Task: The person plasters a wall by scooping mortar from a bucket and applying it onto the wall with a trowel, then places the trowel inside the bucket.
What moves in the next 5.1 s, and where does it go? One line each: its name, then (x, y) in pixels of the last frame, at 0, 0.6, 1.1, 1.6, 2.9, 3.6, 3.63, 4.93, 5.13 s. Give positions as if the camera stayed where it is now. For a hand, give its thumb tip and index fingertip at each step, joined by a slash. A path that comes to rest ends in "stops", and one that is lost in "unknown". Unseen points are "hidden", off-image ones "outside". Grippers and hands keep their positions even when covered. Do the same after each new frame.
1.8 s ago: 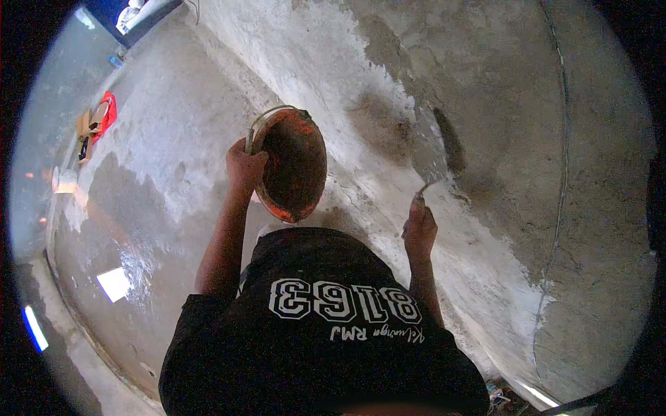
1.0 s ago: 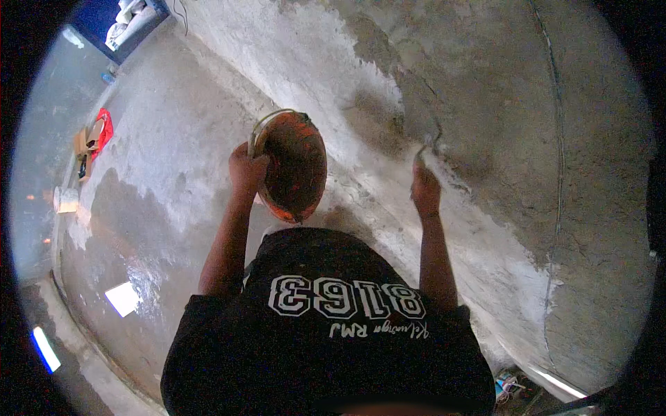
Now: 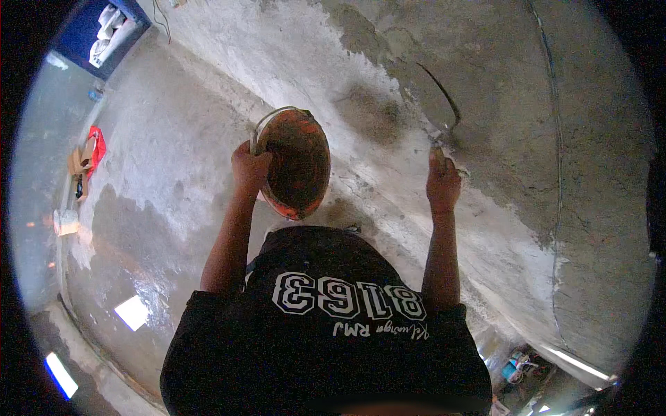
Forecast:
orange mortar bucket: (293, 163) (283, 165) (292, 163) (294, 150) (319, 166) (318, 160) (318, 157) (329, 178) (329, 178)
metal plastering trowel: (442, 112) (443, 138) (442, 143) (393, 169) (368, 176) (393, 170) (393, 166) (358, 125) (364, 132)
left hand: (266, 156)/(264, 149) (255, 158)/(252, 151) (265, 146)/(262, 144) (265, 120)/(254, 130) (316, 137)/(310, 137) (309, 128)/(306, 128) (309, 125)/(306, 125) (354, 124)/(358, 125) (360, 133)/(362, 127)
right hand: (434, 174)/(438, 151) (429, 189)/(434, 184) (426, 191)/(430, 187) (396, 215)/(401, 222) (397, 215)/(412, 206) (411, 211)/(426, 206) (409, 210)/(423, 205) (366, 152)/(369, 139) (352, 136)/(355, 129)

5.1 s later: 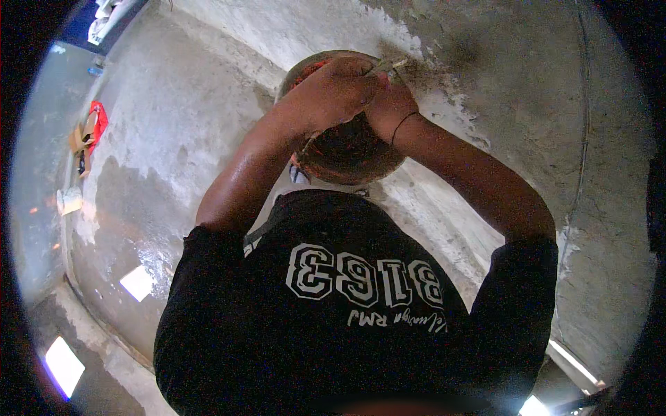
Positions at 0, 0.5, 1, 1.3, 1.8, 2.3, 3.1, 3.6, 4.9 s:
orange mortar bucket: (346, 133) (371, 151) (342, 78) (376, 102) (389, 105) (357, 92) (327, 104) (342, 78) (358, 87)
metal plastering trowel: (384, 89) (400, 109) (414, 130) (410, 132) (412, 140) (406, 139) (370, 126) (329, 99) (377, 85)
left hand: (382, 86)/(384, 82) (402, 94)/(404, 95) (414, 85)/(403, 87) (407, 63)/(398, 65) (400, 58)/(388, 58) (338, 34)/(328, 39) (320, 78)/(327, 63) (300, 59)/(304, 45) (307, 71)/(298, 63)
right hand: (372, 92)/(374, 86) (399, 116)/(401, 117) (428, 157)/(433, 148) (422, 184)/(418, 181) (411, 186)/(408, 181) (403, 188)/(401, 180) (376, 175)/(382, 162) (352, 136)/(345, 114) (393, 133)/(387, 110)

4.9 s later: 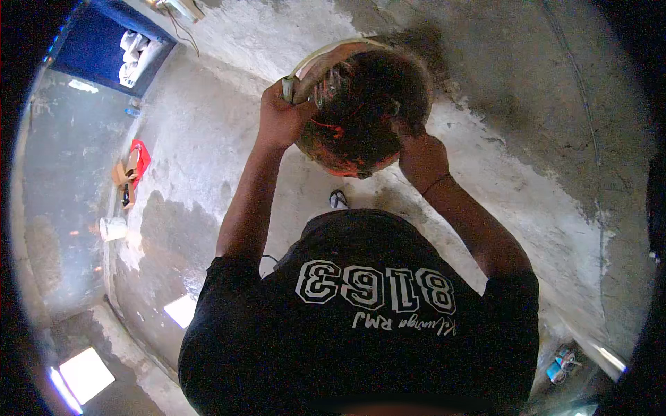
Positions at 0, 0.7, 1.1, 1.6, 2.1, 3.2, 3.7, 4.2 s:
orange mortar bucket: (360, 108) (358, 116) (361, 112) (365, 112) (355, 116) (324, 97) (334, 105) (345, 115)
metal plastering trowel: (383, 104) (385, 114) (369, 129) (376, 129) (356, 142) (428, 148) (422, 129) (426, 156)
left hand: (313, 101)/(304, 95) (316, 110)/(309, 106) (324, 109)/(322, 97) (332, 114)/(330, 105) (317, 125)/(316, 112) (281, 98)/(275, 89) (284, 95)/(281, 87) (290, 106)/(287, 95)
right hand: (406, 146)/(397, 126) (419, 147)/(410, 135) (399, 161)/(398, 153) (395, 164)/(394, 156) (370, 169)/(378, 168) (458, 199)/(453, 173) (459, 177)/(453, 152) (471, 198)/(465, 175)

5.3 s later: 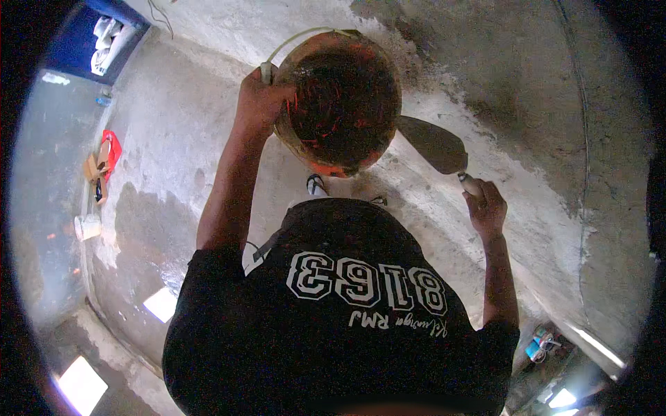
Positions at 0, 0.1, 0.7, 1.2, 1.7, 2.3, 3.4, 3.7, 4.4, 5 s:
orange mortar bucket: (337, 104) (338, 109) (412, 150) (485, 253) (519, 295) (538, 309) (557, 338) (559, 343) (563, 342) (563, 330)
metal plastering trowel: (441, 150) (435, 147) (433, 211) (456, 288) (478, 316) (507, 326) (539, 345) (541, 350) (551, 350) (564, 348)
left hand: (293, 90)/(286, 81) (299, 93)/(292, 85) (386, 121)/(388, 109) (486, 229)/(486, 221) (523, 279)/(527, 272) (544, 297)/(547, 292) (560, 331)/(562, 330) (562, 337)/(565, 335) (566, 337)/(567, 336) (565, 327)/(566, 324)
right hand: (468, 193)/(473, 181) (471, 185)/(475, 173) (461, 252)/(465, 234) (450, 325)/(462, 314) (464, 347)/(474, 339) (495, 350)/(499, 348) (530, 360)/(532, 359) (534, 363)/(536, 361) (545, 360)/(547, 359) (558, 355)/(558, 355)

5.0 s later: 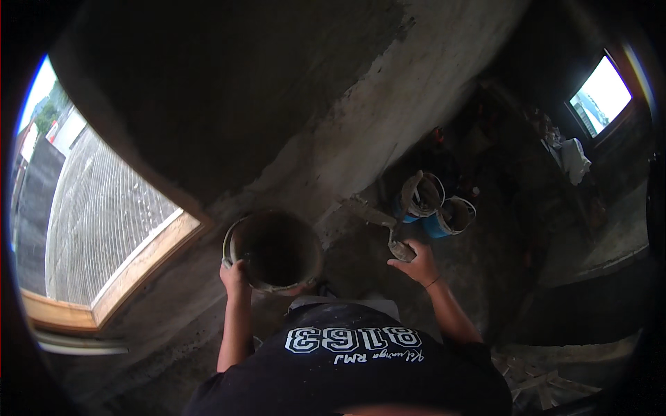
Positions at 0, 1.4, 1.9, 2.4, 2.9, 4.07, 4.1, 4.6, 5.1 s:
orange mortar bucket: (275, 251) (298, 254) (295, 248) (297, 250) (296, 254) (291, 259) stops
metal plastering trowel: (379, 218) (402, 20) (400, 6) (406, 1) (425, 22) (431, 24) (431, 20) (428, 29) (419, 32)
left hand: (242, 264)/(239, 254) (282, 285)/(272, 282) (277, 281)/(268, 277) (277, 280)/(270, 278) (277, 281)/(266, 277) (273, 289)/(266, 286) (273, 289)/(265, 286) (271, 287)/(260, 283) (275, 285)/(265, 281)
right hand: (392, 259)/(402, 245) (433, 63)/(435, 50) (426, 55)/(428, 47) (435, 54)/(435, 50) (439, 69)/(440, 71) (432, 61)/(422, 74) (435, 58)/(424, 72) (433, 65)/(423, 79) (427, 68)/(419, 84)

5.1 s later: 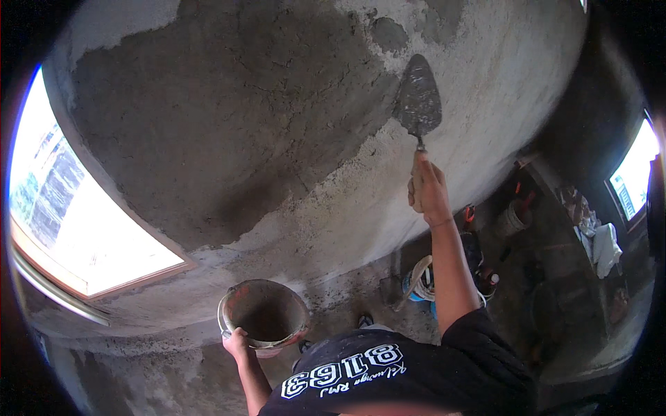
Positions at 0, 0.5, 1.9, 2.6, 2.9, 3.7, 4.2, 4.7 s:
orange mortar bucket: (265, 316) (267, 314) (273, 313) (277, 311) (277, 311) (278, 311) (280, 310) (285, 305)
metal plastering trowel: (418, 105) (414, 93) (401, 104) (406, 102) (374, 59) (382, 102) (385, 62) (323, 261)
left hand: (242, 331)/(236, 324) (244, 330)/(237, 323) (248, 327)/(243, 320) (252, 321)/(246, 318) (253, 318)/(246, 312) (255, 317)/(250, 311) (245, 304)/(252, 307) (247, 305)/(253, 309)
right hand: (423, 151)/(414, 169) (421, 142)/(412, 159) (431, 146)/(433, 154) (433, 148)/(434, 164) (405, 111)/(409, 135) (415, 149)/(422, 168) (420, 115)/(424, 139) (362, 274)/(372, 273)

